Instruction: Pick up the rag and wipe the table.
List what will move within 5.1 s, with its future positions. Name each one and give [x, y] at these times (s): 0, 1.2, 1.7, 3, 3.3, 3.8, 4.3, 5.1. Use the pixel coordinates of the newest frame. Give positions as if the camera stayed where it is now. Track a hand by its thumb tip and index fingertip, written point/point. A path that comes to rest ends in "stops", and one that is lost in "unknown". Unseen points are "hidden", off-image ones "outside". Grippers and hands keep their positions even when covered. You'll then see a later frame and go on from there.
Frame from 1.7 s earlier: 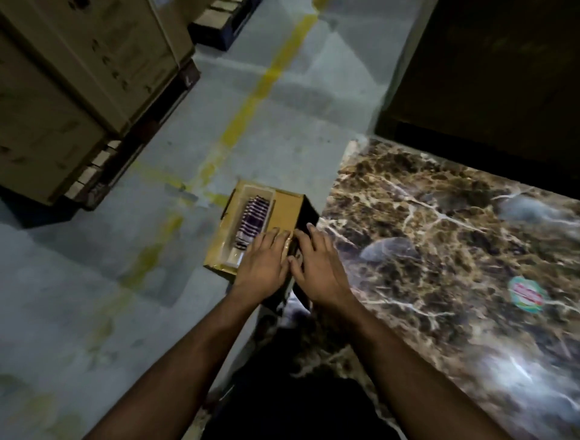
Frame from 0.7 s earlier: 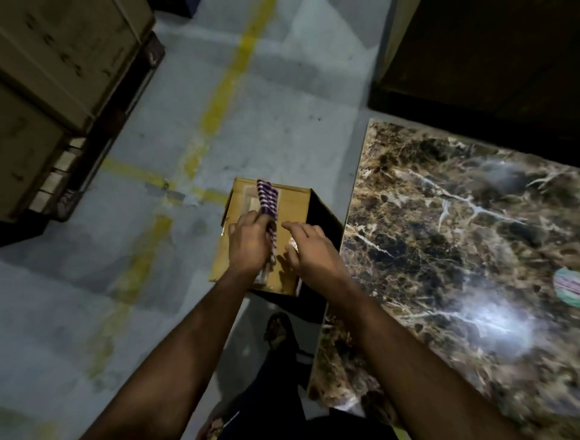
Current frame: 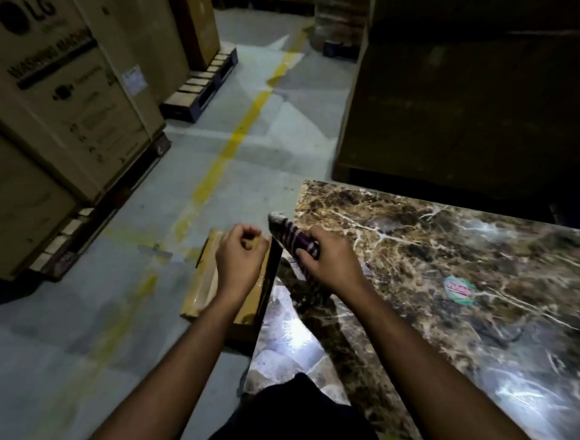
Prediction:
purple and white checkered rag: [297, 239] [335, 275] [329, 263] [320, 205] [333, 197] [324, 220] [316, 257] [276, 342]
left hand: [266, 239]/[261, 237] [317, 259]/[307, 243] [299, 266]/[299, 251] [296, 238]/[291, 231] [294, 244]/[290, 233] [280, 266]/[279, 249] [269, 290]/[273, 269] [252, 345]/[258, 317]
right hand: [299, 251]/[308, 245] [353, 270]/[370, 262] [313, 267]/[321, 247] [306, 207]/[314, 193] [321, 199]/[328, 186] [311, 222]/[319, 207] [304, 257]/[313, 240] [254, 344]/[268, 311]

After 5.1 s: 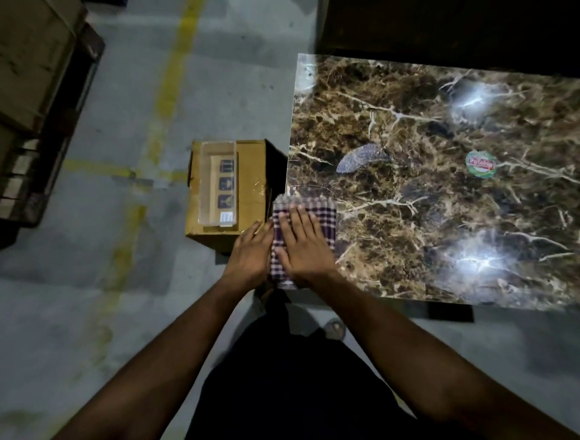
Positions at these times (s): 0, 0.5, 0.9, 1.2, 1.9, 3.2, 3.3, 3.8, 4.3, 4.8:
purple and white checkered rag: [304, 239] [321, 248] [344, 229] [360, 220] [349, 125] [409, 96] [395, 96] [411, 129] [430, 183] [427, 230]
left hand: [277, 248]/[275, 221] [285, 250]/[283, 224] [307, 244]/[308, 216] [306, 214]/[304, 189] [317, 150]/[311, 129] [367, 110]/[360, 91] [366, 113]/[361, 93] [374, 135]/[369, 114] [372, 185]/[368, 163] [372, 226]/[369, 201]
right hand: [278, 246]/[286, 213] [297, 251]/[306, 219] [319, 231]/[328, 201] [338, 216]/[354, 192] [329, 123]/[335, 102] [388, 92]/[398, 72] [375, 96]/[379, 75] [390, 128]/[397, 107] [408, 181]/[416, 157] [403, 227]/[413, 200]

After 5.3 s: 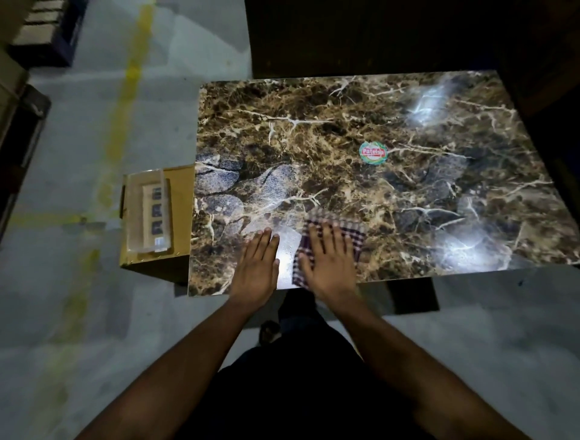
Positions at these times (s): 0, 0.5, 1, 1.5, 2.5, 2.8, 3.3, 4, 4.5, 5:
purple and white checkered rag: [328, 252] [367, 251] [388, 215] [382, 161] [380, 89] [372, 95] [383, 137] [429, 177] [441, 230] [475, 231]
left hand: [275, 259]/[274, 236] [304, 253]/[300, 231] [330, 208]/[325, 189] [331, 164]/[324, 148] [335, 120]/[326, 106] [355, 124]/[347, 110] [362, 153]/[356, 133] [379, 213]/[370, 195] [378, 245]/[371, 225] [404, 251]/[392, 231]
right hand: [303, 252]/[316, 224] [343, 250]/[358, 226] [363, 215]/[375, 192] [361, 161]/[371, 142] [362, 85]/[368, 72] [356, 95]/[356, 80] [365, 138]/[365, 120] [408, 178]/[412, 159] [418, 228]/[427, 206] [454, 227]/[462, 206]

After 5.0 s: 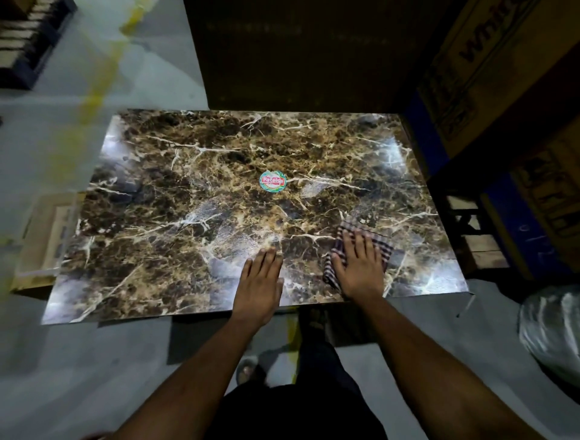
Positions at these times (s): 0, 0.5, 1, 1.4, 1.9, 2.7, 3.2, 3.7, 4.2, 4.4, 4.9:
purple and white checkered rag: [357, 259] [372, 222] [353, 180] [340, 147] [325, 126] [376, 202] [386, 257] [403, 270] [401, 231] [388, 194] [374, 151]
left hand: [281, 277]/[278, 257] [306, 232]/[301, 213] [303, 185]/[297, 171] [303, 163]/[297, 150] [303, 148]/[296, 135] [336, 195]/[332, 180] [341, 251]/[335, 231] [349, 268]/[343, 248] [365, 233]/[357, 216] [369, 214]/[360, 198] [362, 180]/[352, 168]
right hand: [336, 254]/[349, 234] [349, 218]/[362, 201] [335, 175]/[345, 161] [323, 144]/[328, 132] [309, 125]/[312, 113] [359, 205]/[359, 186] [366, 261]/[366, 237] [382, 273]/[382, 247] [383, 234]/[380, 212] [370, 193]/[368, 176] [358, 152]/[357, 137]

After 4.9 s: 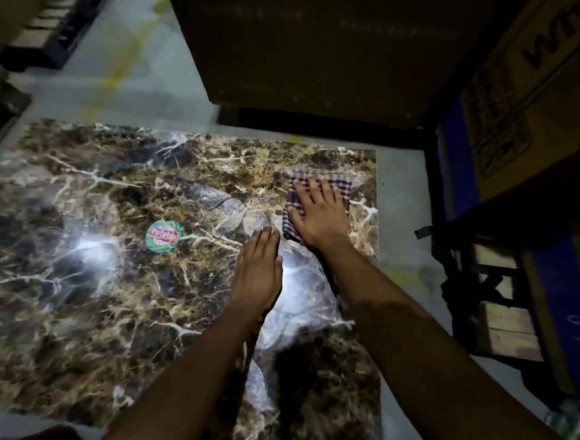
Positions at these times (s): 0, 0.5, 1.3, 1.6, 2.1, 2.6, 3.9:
purple and white checkered rag: [317, 207] [300, 172] [359, 217] [350, 306] [348, 430] [364, 263] [177, 147]
left hand: [278, 253]/[274, 230] [281, 231]/[275, 209] [301, 248]/[294, 223] [292, 288]/[290, 262] [289, 362]/[290, 329] [326, 267]/[327, 241] [132, 178]/[131, 159]
right hand: [290, 207]/[299, 183] [275, 175]/[280, 153] [335, 218]/[344, 192] [323, 311]/[328, 277] [314, 427]/[325, 383] [343, 260]/[351, 235] [152, 149]/[163, 129]

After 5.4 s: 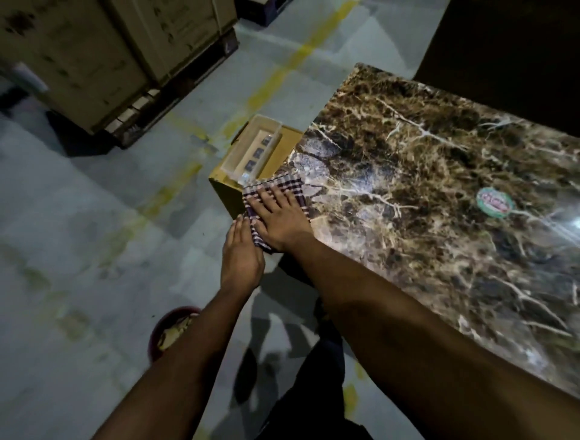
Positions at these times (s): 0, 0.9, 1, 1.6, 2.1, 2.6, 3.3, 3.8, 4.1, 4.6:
purple and white checkered rag: [275, 210] [577, 375] outside outside outside outside [566, 237] outside outside outside
left hand: [255, 241]/[245, 217] [554, 378]/[550, 338] outside outside outside outside [553, 180]/[531, 184] [545, 162]/[539, 160] [579, 152]/[571, 134] outside
right hand: [254, 220]/[252, 196] [553, 371]/[565, 337] outside outside outside outside outside outside outside outside

